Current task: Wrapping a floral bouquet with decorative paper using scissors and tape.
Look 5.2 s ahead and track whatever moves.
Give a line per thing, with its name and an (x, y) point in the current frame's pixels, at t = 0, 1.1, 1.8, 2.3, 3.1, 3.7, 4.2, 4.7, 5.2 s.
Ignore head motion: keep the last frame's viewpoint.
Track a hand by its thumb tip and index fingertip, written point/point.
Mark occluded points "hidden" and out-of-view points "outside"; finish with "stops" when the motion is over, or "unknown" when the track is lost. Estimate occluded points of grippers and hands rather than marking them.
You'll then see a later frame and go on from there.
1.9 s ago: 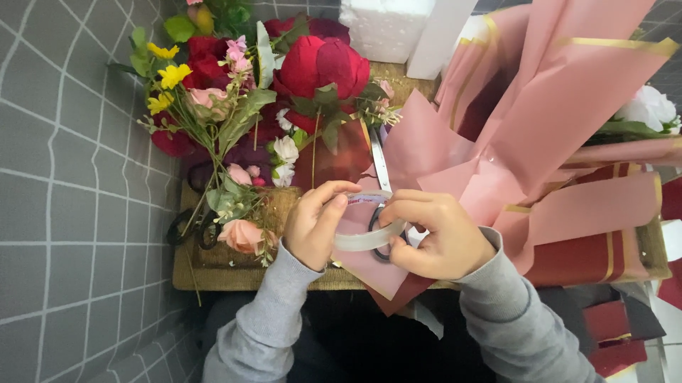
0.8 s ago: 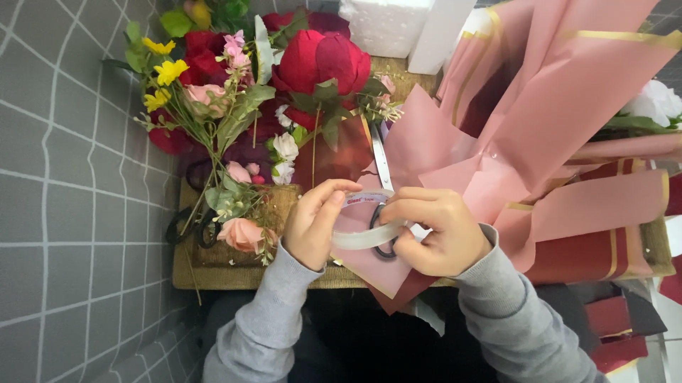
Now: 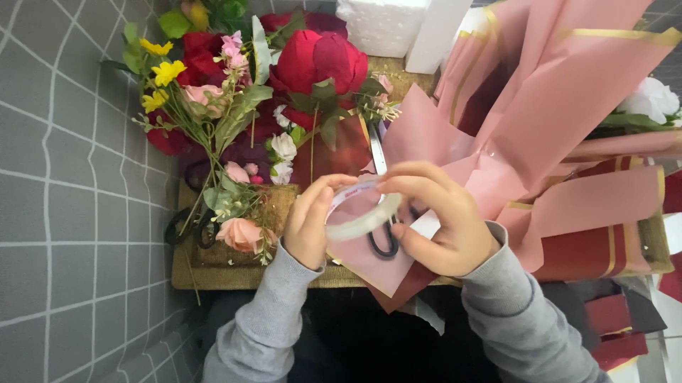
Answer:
clear tape roll: (360, 210) (351, 192) (373, 213) (378, 255) (344, 265) (329, 262) (320, 244) (336, 242) (364, 198)
black-handled scissors: (382, 177) (382, 177) (382, 177) (382, 177) (382, 177) (378, 178) (442, 196) (428, 184) (423, 181)
dark red gold-edged paper piece: (334, 152) (334, 152) (334, 152) (334, 152) (334, 152) (334, 152) (343, 131) (345, 116) (332, 115)
small plain pink paper sheet: (382, 263) (382, 263) (382, 263) (382, 263) (382, 263) (382, 263) (353, 222) (381, 193) (391, 184)
left hand: (331, 189)/(359, 182) (386, 229)/(335, 162) (397, 258)/(360, 185) (398, 319)/(397, 213) (356, 308)/(365, 208) (339, 314)/(335, 198) (334, 300)/(311, 179) (351, 292)/(338, 181) (381, 221)/(349, 132)
right hand: (394, 219)/(379, 191) (391, 203)/(384, 203) (425, 180)/(426, 177) (410, 190)/(403, 195) (395, 218)/(390, 210) (384, 227)/(380, 186) (494, 268)/(491, 147) (443, 239)/(445, 160) (419, 201)/(435, 156)

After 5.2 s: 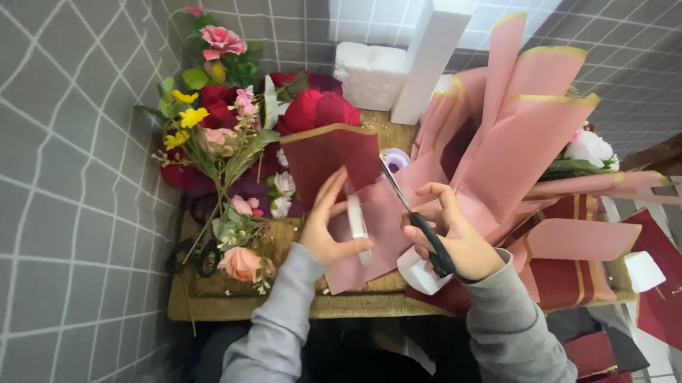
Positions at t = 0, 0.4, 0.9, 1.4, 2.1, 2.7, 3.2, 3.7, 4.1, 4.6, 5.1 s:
clear tape roll: (359, 229) (357, 228) (360, 243) (355, 260) (370, 279) (330, 235) stops
black-handled scissors: (410, 213) (456, 179) (477, 241) (461, 260) (438, 236) (369, 216) (376, 215) (420, 217) stops
folded pink gold-edged paper: (575, 240) (575, 240) (575, 240) (575, 240) (575, 240) (575, 240) (575, 240) (575, 240) (575, 240) (575, 240) (560, 233)
left hand: (376, 248)/(346, 171) (372, 245)/(346, 175) (375, 288)/(354, 186) (368, 307)/(358, 197) (383, 328)/(384, 219) (347, 262)/(331, 183) (323, 257)/(328, 221) (324, 254)/(323, 269) (358, 287)/(385, 267) (520, 295)/(531, 283) (523, 285)/(527, 269)
right hand: (408, 229)/(419, 191) (463, 200)/(473, 167) (504, 298)/(473, 234) (504, 305)/(454, 257) (462, 274)/(431, 242) (371, 247)/(370, 220) (385, 233)/(379, 196) (445, 267)/(441, 257) (499, 286)/(495, 278) (654, 253)/(657, 247) (630, 238)/(638, 224)

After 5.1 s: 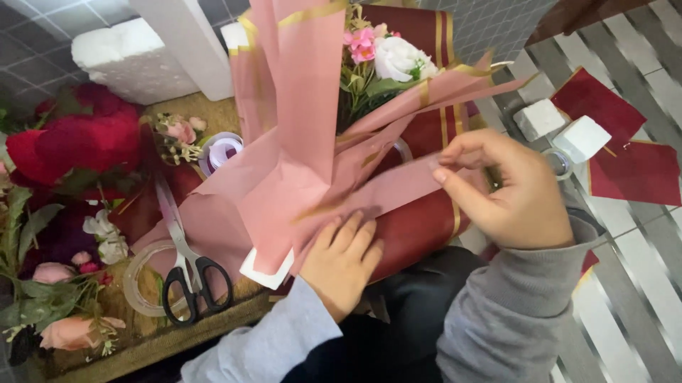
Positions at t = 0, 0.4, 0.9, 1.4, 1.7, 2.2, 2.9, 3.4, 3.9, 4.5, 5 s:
folded pink gold-edged paper: (389, 189) (393, 177) (402, 177) (443, 187) (380, 156) (374, 109) (368, 175) (384, 171) (370, 161) (381, 154) (358, 157)
left hand: (374, 260)/(378, 238) (361, 236)/(363, 214) (357, 242)/(360, 222) (306, 258)/(315, 233) (291, 223)/(295, 201) (250, 265)/(237, 250) (334, 239)/(312, 193) (325, 246)/(301, 227) (316, 230)/(296, 199) (323, 223)/(308, 186) (323, 221)/(294, 184)
right hand: (446, 177)/(448, 157) (437, 170)/(440, 147) (458, 153)/(468, 130) (570, 134)/(604, 111) (549, 129)/(589, 99) (561, 127)/(622, 98) (566, 125)/(619, 97) (572, 123)/(625, 93) (551, 121)/(598, 89) (516, 126)/(567, 90) (387, 159)/(378, 138)

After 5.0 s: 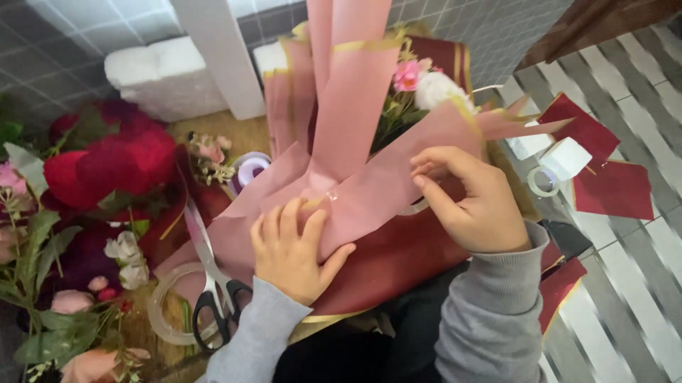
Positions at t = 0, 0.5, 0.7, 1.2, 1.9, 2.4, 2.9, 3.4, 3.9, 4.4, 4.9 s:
folded pink gold-edged paper: (389, 181) (392, 170) (396, 167) (403, 152) (400, 172) (413, 159) (424, 160) (425, 158) (426, 155) (421, 157) (424, 151)
left hand: (351, 243)/(324, 206) (344, 239)/(329, 199) (343, 243)/(332, 200) (347, 241)/(332, 198) (342, 237)/(333, 205) (344, 237)/(331, 207) (343, 237)/(328, 210) (342, 233)/(326, 207) (341, 231)/(328, 210) (347, 230)/(333, 212) (347, 231)/(327, 217)
right hand: (424, 184)/(416, 165) (389, 194)/(383, 182) (390, 198)/(383, 182) (404, 207)/(398, 187) (510, 166)/(518, 151) (384, 205)/(382, 194) (338, 196)/(327, 187) (323, 192)/(321, 186) (318, 193)/(310, 171) (312, 177)/(322, 170) (325, 197)/(320, 175)

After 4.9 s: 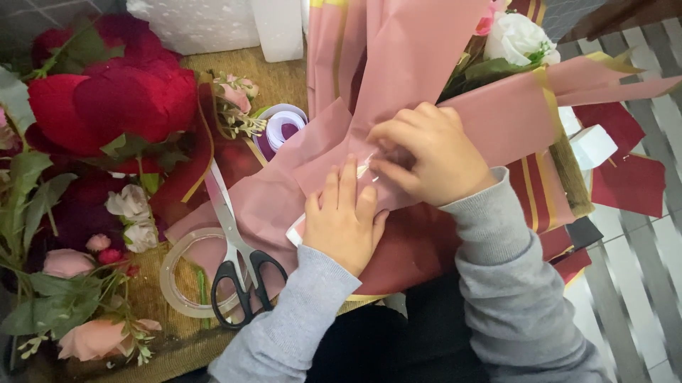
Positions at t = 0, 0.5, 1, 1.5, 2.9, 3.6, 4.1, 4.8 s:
clear tape roll: (202, 272) (202, 272) (202, 272) (202, 272) (202, 272) (202, 272) (202, 272) (232, 272)
black-handled scissors: (233, 240) (233, 240) (233, 240) (233, 240) (233, 240) (215, 256) (223, 297) (233, 287)
folded pink gold-edged paper: (485, 126) (487, 126) (474, 131) (458, 135) (465, 136) stops
left hand: (385, 206)/(368, 188) (386, 207)/(369, 188) (381, 207)/(368, 177) (381, 193)/(372, 159) (260, 270)/(207, 237) (250, 293)/(220, 264) (257, 352)/(232, 281) (212, 252)/(207, 224)
right hand: (375, 165)/(373, 138) (376, 179)/(371, 156) (361, 194)/(360, 169) (354, 272)/(348, 252) (280, 341)/(284, 319) (235, 302)/(236, 293) (246, 340)/(244, 252) (279, 302)/(255, 263)

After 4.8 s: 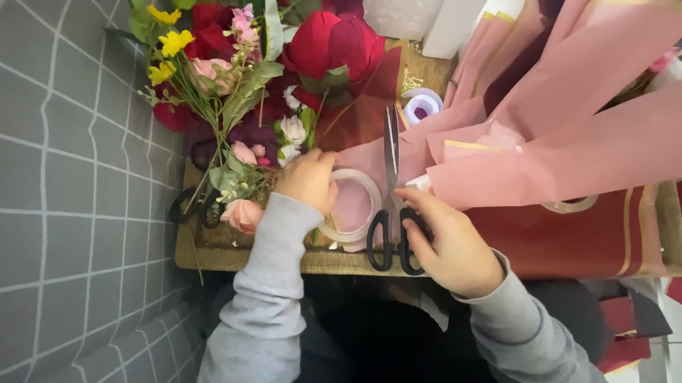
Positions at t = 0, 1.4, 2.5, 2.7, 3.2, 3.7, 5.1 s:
clear tape roll: (347, 204) (397, 158) (405, 204) (403, 234) (411, 245) (395, 222) (338, 193)
black-handled scissors: (393, 197) (398, 154) (398, 154) (398, 154) (398, 154) (398, 154) (438, 214)
left hand: (334, 185)/(335, 162) (400, 179)/(421, 196) (434, 232)/(413, 169) (433, 252)/(419, 193) (455, 274)/(459, 199) (426, 254)/(428, 184) (374, 222)/(353, 144)
right hand: (405, 227)/(396, 192) (442, 188)/(449, 173) (456, 199)/(463, 188) (465, 190)/(467, 191) (453, 192)/(454, 195) (463, 194)/(470, 146) (505, 275)/(508, 191)

